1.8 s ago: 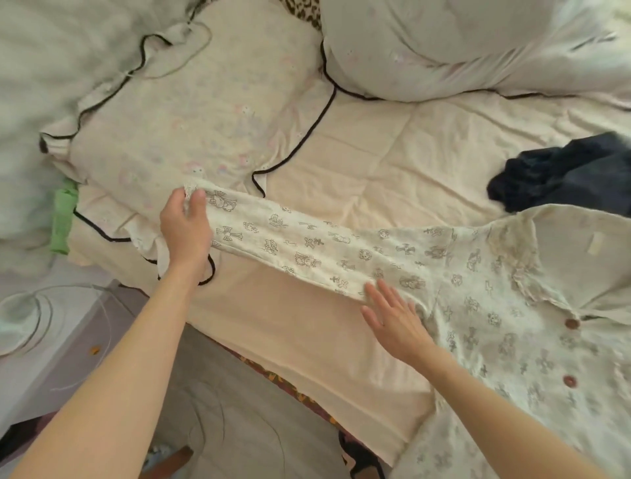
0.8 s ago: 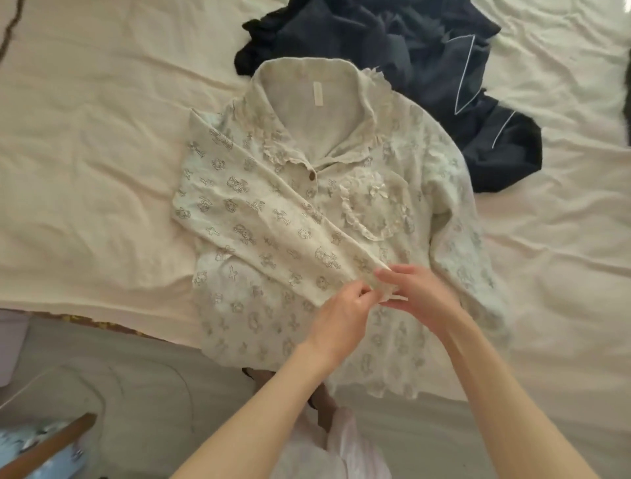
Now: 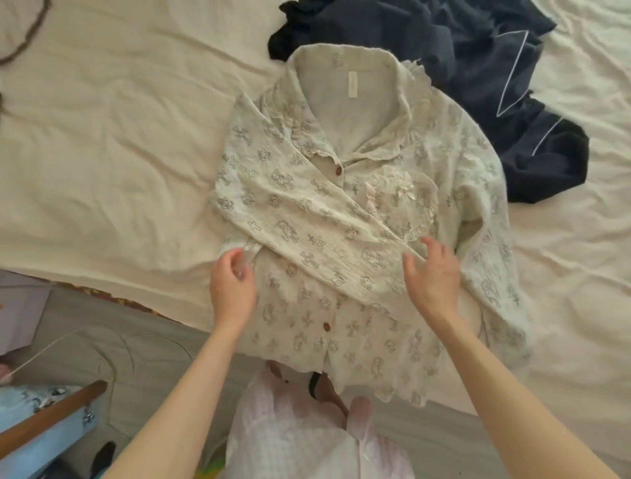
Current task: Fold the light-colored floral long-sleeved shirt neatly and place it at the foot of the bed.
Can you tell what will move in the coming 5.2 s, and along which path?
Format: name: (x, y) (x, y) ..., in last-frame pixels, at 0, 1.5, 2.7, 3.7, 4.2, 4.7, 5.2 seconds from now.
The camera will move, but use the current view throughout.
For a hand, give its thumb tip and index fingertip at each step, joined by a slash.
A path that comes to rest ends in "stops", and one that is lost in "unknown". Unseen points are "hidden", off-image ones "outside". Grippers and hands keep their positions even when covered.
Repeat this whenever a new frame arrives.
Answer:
light floral long-sleeved shirt: (350, 232) (350, 221) (333, 232) (336, 245) (335, 252) (338, 239) (339, 238)
left hand: (245, 263)/(240, 246) (214, 197)/(218, 204) (205, 336)/(193, 332) (319, 352)/(306, 343) (298, 394)/(302, 375) (329, 415)/(335, 391) (380, 350)/(385, 320)
right hand: (408, 252)/(423, 235) (242, 109)/(261, 111) (366, 352)/(368, 323) (345, 392)/(340, 390) (325, 390)/(324, 386) (371, 402)/(365, 397) (515, 367)/(518, 364)

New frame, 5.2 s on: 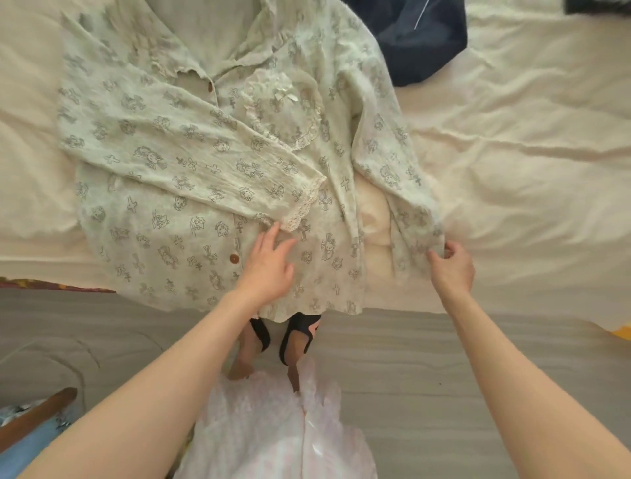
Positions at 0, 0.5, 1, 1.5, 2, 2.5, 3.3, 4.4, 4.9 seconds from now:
light floral long-sleeved shirt: (227, 158) (226, 143) (226, 148) (219, 140) (218, 161) (209, 146) (228, 161) (236, 142) (236, 141)
left hand: (292, 261)/(296, 232) (366, 242)/(352, 233) (357, 268)/(346, 253) (260, 214)/(262, 210) (93, 226)/(93, 231) (195, 131)/(203, 124) (243, 42)/(240, 43) outside (309, 13)/(301, 5)
right hand: (431, 248)/(436, 247) (360, 273)/(346, 264) (368, 249)/(363, 245) (342, 230)/(333, 237) (277, 193)/(272, 198) (310, 131)/(317, 122) (393, 135)/(384, 142) (355, 119)/(339, 117) (353, 103)/(337, 107)

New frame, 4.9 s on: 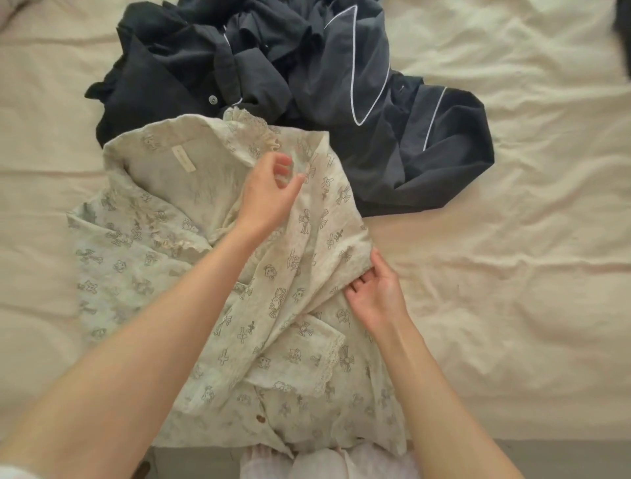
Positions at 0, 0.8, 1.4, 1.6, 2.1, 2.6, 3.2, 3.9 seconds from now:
light floral long-sleeved shirt: (246, 296) (241, 297) (227, 291) (227, 297) (225, 297) (236, 304) (233, 356) (198, 422)
left hand: (301, 171)/(292, 159) (206, 286)/(208, 295) (183, 336)/(180, 338) (192, 411)/(193, 401) (156, 420)/(158, 416) (172, 434)/(171, 418) outside outside
right hand: (365, 247)/(348, 244) (348, 283)/(330, 285) (268, 340)/(264, 344) (255, 375)/(248, 373) (242, 420)/(249, 409) (377, 400)/(400, 390) (414, 474)/(416, 465) outside

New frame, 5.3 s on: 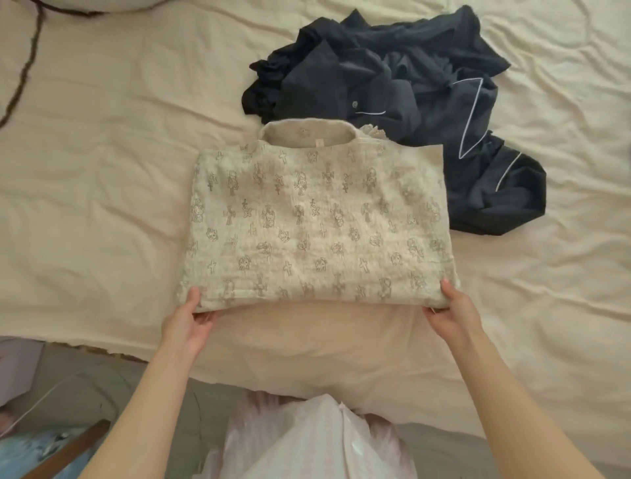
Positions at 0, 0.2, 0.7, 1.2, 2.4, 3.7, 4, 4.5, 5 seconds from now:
light floral long-sleeved shirt: (320, 222) (327, 276) (337, 319) (413, 320) (412, 306) (396, 298) (397, 300) (399, 353) (413, 309)
left hand: (200, 290)/(204, 288) (194, 343)/(195, 335) (213, 380)/(192, 376) (463, 420)/(464, 390) (405, 309)/(406, 275) (386, 336)/(383, 303) (363, 364)/(337, 345) (353, 406)/(355, 404) (343, 281)/(344, 285)
right hand: (435, 280)/(435, 274) (459, 329)/(461, 323) (464, 386)/(471, 366) (494, 374)/(456, 368) (470, 342)/(488, 332) (436, 346)/(443, 318) (456, 356)/(457, 350) (447, 426)/(444, 422) (484, 303)/(472, 304)

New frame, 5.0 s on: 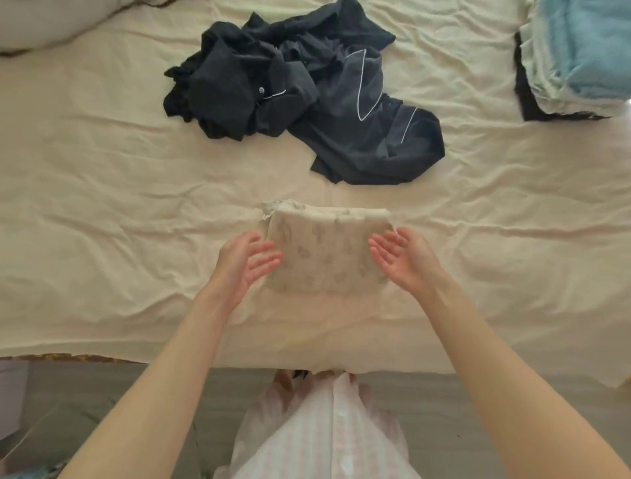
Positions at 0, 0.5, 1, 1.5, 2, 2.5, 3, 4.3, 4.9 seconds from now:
light floral long-sleeved shirt: (327, 249) (321, 248) (325, 245) (335, 253) (510, 361) outside outside outside outside
left hand: (258, 235)/(262, 239) (313, 242)/(312, 216) (286, 224)/(261, 206) (293, 238)/(292, 227) (460, 322)/(461, 305) outside outside outside outside
right hand: (392, 231)/(381, 234) (326, 253)/(330, 231) (384, 236)/(390, 248) (381, 261)/(382, 253) (589, 395)/(585, 370) outside outside outside outside

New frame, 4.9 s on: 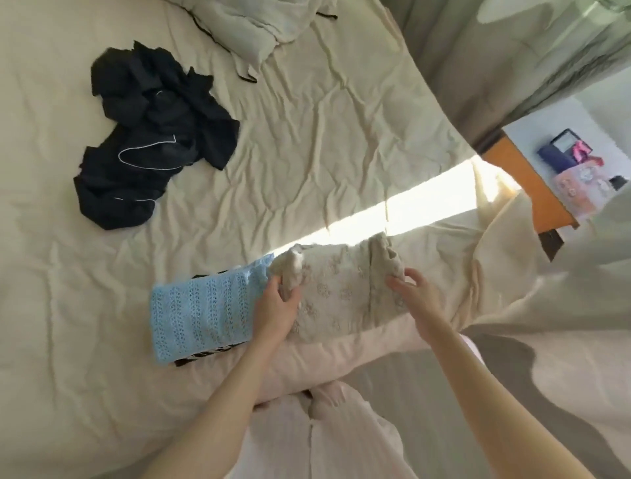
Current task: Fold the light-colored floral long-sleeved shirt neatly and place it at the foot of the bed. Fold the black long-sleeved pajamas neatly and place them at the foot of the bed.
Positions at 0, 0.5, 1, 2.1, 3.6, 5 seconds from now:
light floral long-sleeved shirt: (340, 289) (336, 279) (293, 395) hidden hidden hidden
black pajama top with white piping: (138, 143) (138, 143) (138, 143) (138, 143) (138, 143) (66, 133)
left hand: (298, 284)/(286, 276) (303, 310)/(289, 286) (129, 461)/(98, 415) outside outside outside
right hand: (388, 276)/(391, 270) (379, 287)/(386, 270) (253, 382)/(252, 321) outside outside outside

